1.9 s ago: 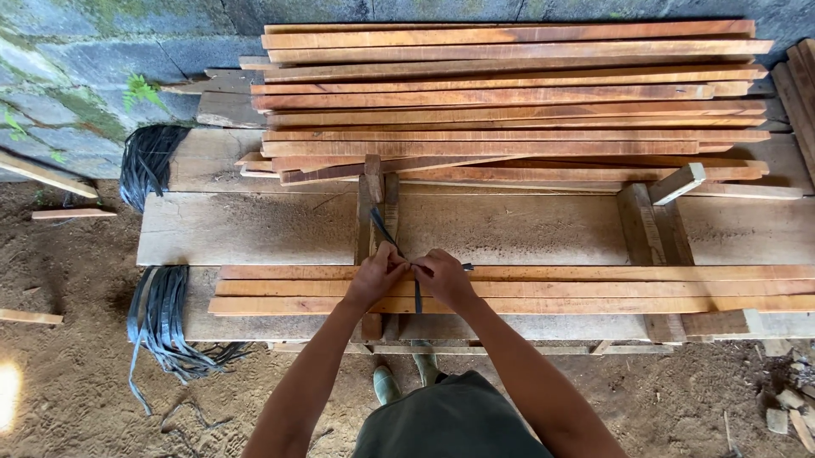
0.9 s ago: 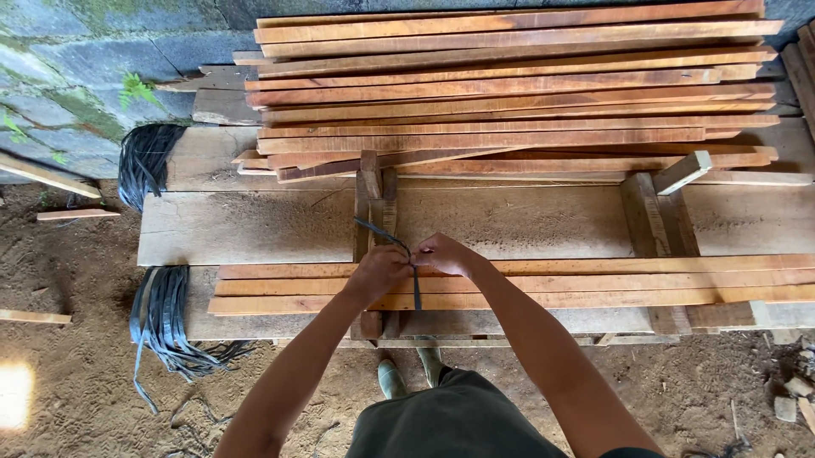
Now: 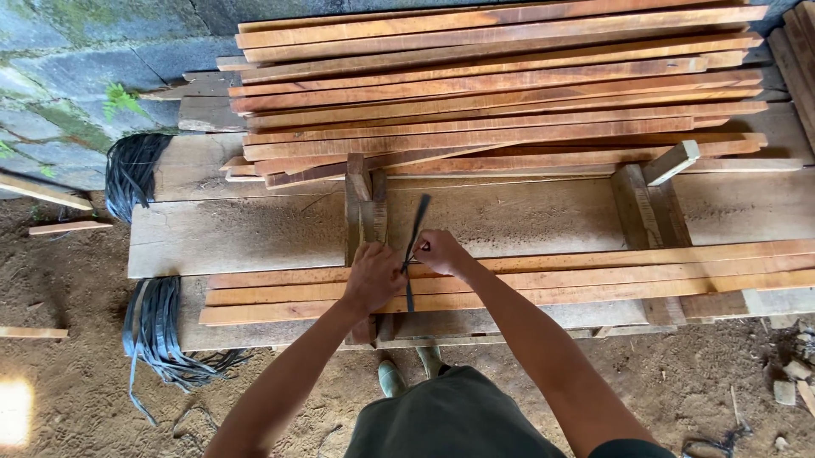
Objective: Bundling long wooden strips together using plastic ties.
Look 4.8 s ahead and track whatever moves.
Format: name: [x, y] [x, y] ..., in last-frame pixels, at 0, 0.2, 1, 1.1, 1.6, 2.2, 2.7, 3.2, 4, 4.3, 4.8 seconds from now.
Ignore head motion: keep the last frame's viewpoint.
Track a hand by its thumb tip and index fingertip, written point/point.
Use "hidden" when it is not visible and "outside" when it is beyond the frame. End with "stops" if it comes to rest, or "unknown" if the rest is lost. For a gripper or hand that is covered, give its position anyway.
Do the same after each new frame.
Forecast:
bundle of long wooden strips: [522, 281] [522, 281] [522, 281] [522, 281] [522, 281] [522, 281] [522, 279] [518, 278] [527, 277] [525, 279] [511, 297]
black plastic tie: [406, 265] [406, 265] [406, 266] [405, 267] [401, 262] [409, 287] [408, 279] [407, 270] [411, 271] [416, 266] [413, 280]
left hand: [397, 274]/[390, 274] [398, 276]/[392, 279] [400, 272]/[391, 287] [403, 276]/[391, 292] [409, 278]/[393, 286] [372, 266]/[370, 262] [359, 266]/[351, 265] [352, 271]/[333, 257] [369, 291]/[354, 258] [362, 309]/[363, 284] [226, 300]/[230, 274]
right hand: [414, 258]/[416, 254] [413, 254]/[418, 252] [403, 238]/[408, 237] [401, 237]/[406, 236] [396, 237]/[392, 225] [395, 254]/[388, 223] [393, 286]/[393, 251] [397, 277]/[412, 251] [402, 275]/[418, 256] [412, 262]/[429, 253] [302, 291]/[331, 262]

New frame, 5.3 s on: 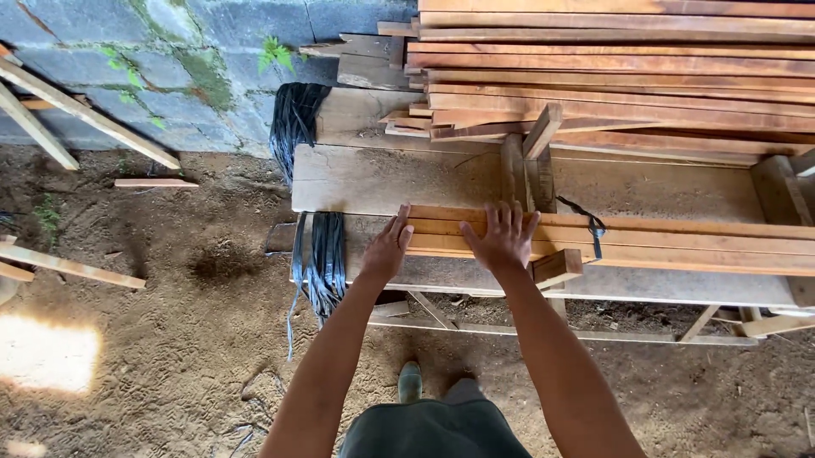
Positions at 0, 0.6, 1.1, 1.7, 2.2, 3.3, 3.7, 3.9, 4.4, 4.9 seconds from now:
black plastic tie: hidden hidden [306, 230] [343, 229] [421, 250] [617, 260] [670, 249] [669, 212] [685, 180] [761, 196]
left hand: [410, 227]/[408, 204] [329, 233]/[319, 231] [321, 238]/[318, 241] [354, 223]/[356, 225] [429, 254]/[423, 250] [606, 250]/[622, 255] [697, 254]/[700, 252] [650, 200]/[659, 200] [601, 158]/[610, 157] [704, 175]/[709, 178]
right hand: [463, 227]/[488, 208] [462, 226]/[488, 210] [463, 227]/[488, 212] [462, 225]/[487, 211] [460, 247]/[453, 240] [692, 300]/[676, 305] [718, 267]/[704, 269] [738, 249]/[723, 243] [799, 220]/[781, 210] outside

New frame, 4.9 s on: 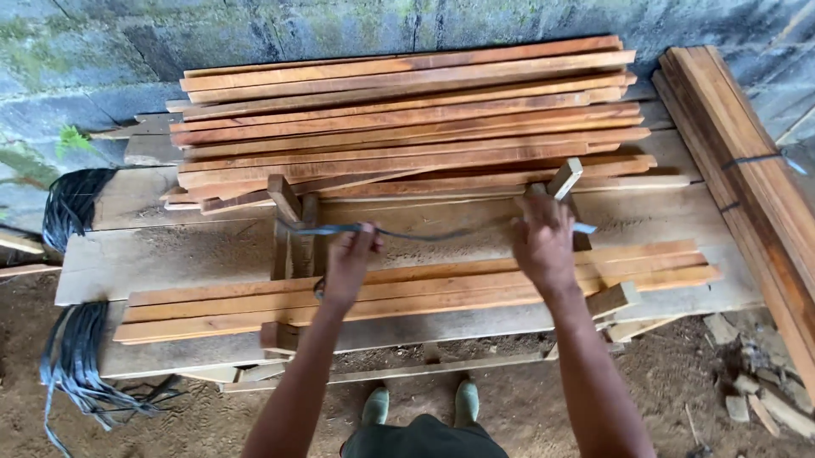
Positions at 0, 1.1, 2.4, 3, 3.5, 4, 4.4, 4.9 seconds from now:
black plastic tie: [433, 237] [529, 245] [535, 243] [527, 243] [527, 252] [538, 242] [538, 243] [542, 291]
left hand: [369, 224]/[381, 226] [486, 295]/[462, 258] [476, 304]/[487, 265] [507, 339]/[520, 328] [522, 305]/[518, 296] [512, 323]/[514, 300] [522, 320]/[528, 312] [530, 325]/[538, 318]
right hand: [511, 220]/[510, 199] [526, 248]/[527, 243] [525, 244]/[526, 248] [525, 249]/[519, 245] [521, 248]/[519, 256] [531, 244]/[528, 243] [527, 240]/[528, 245] [562, 274]/[559, 275]

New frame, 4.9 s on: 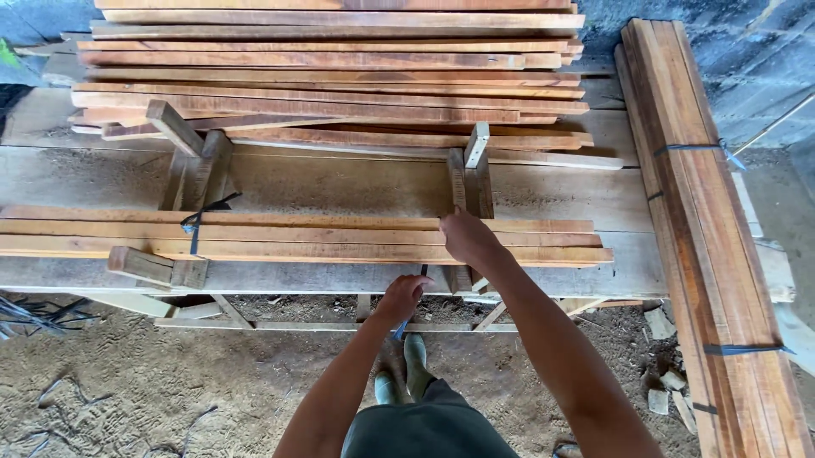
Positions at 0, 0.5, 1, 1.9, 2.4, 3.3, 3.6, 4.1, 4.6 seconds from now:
black plastic tie: [433, 252] [442, 227] [441, 227] [430, 216] [429, 211] [428, 204] [433, 216] [438, 218] [432, 207]
left hand: [421, 286]/[432, 281] [430, 295]/[440, 295] [435, 242]/[442, 241] [425, 196]/[429, 196] [426, 195]/[426, 204] [437, 201]/[430, 208] [438, 208]/[438, 217] [440, 205]/[430, 225] [434, 194]/[434, 198]
right hand: [448, 235]/[447, 236] [447, 252]/[442, 253] [443, 216]/[438, 216] [446, 194]/[444, 202] [451, 190]/[444, 188] [438, 205]/[433, 200] [444, 206]/[442, 202] [444, 209]/[448, 204] [445, 208]/[445, 197]

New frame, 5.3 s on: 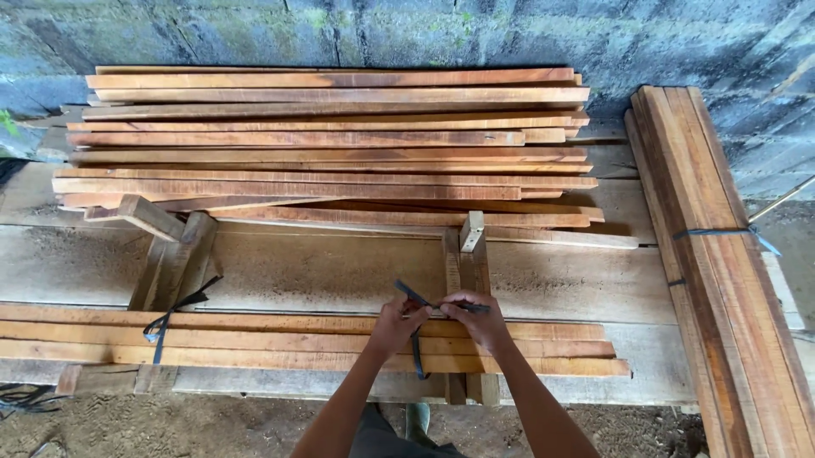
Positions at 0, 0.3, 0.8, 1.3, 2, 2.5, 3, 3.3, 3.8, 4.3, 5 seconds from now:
black plastic tie: [423, 309] [423, 312] [435, 311] [434, 309] [431, 311] [437, 313] [438, 312] [437, 312] [438, 309] [437, 322] [439, 329]
left hand: [429, 307]/[426, 304] [430, 303]/[429, 317] [426, 303]/[430, 314] [426, 305]/[427, 312] [426, 304]/[423, 312] [427, 306]/[423, 317] [427, 315]/[427, 321] [428, 308]/[424, 317] [432, 281]/[443, 293] [425, 311]/[429, 331] [429, 343]/[439, 355]
right hand: [443, 307]/[442, 302] [438, 313]/[441, 300] [453, 285]/[452, 287] [439, 297]/[440, 297] [439, 308]/[438, 298] [436, 298]/[442, 303] [443, 283]/[449, 295] [440, 280]/[437, 291] [450, 266]/[450, 271] [451, 255]/[453, 260] [438, 260]/[439, 279]

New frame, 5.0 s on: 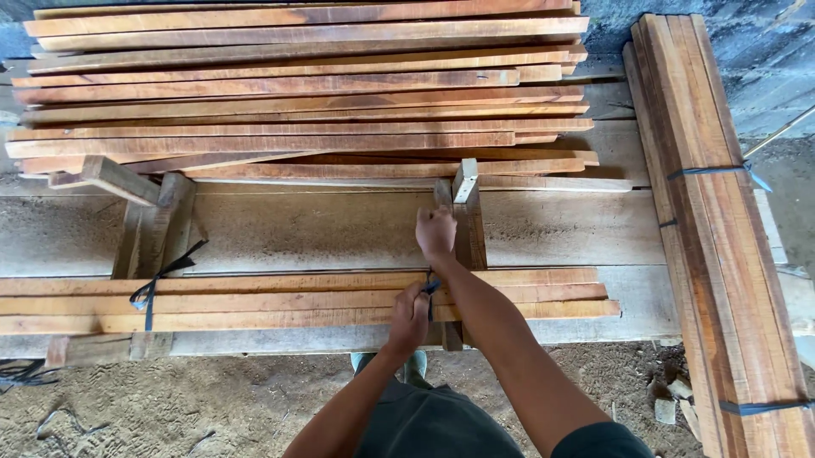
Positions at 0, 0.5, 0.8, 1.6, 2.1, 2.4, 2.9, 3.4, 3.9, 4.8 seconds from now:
left hand: [420, 294]/[430, 305] [420, 292]/[423, 309] [401, 268]/[397, 290] [412, 282]/[426, 292] [411, 279]/[407, 299] [404, 286]/[420, 290] [412, 287]/[421, 298] [421, 274]/[425, 272] [409, 280]/[426, 288] [409, 272]/[419, 288]
right hand: [428, 213]/[428, 232] [401, 227]/[408, 243] [414, 216]/[416, 233] [396, 230]/[404, 239] [408, 218]/[413, 236] [410, 219]/[411, 236] [392, 233]/[399, 241] [407, 213]/[411, 232] [399, 222]/[403, 239] [412, 212]/[417, 231]

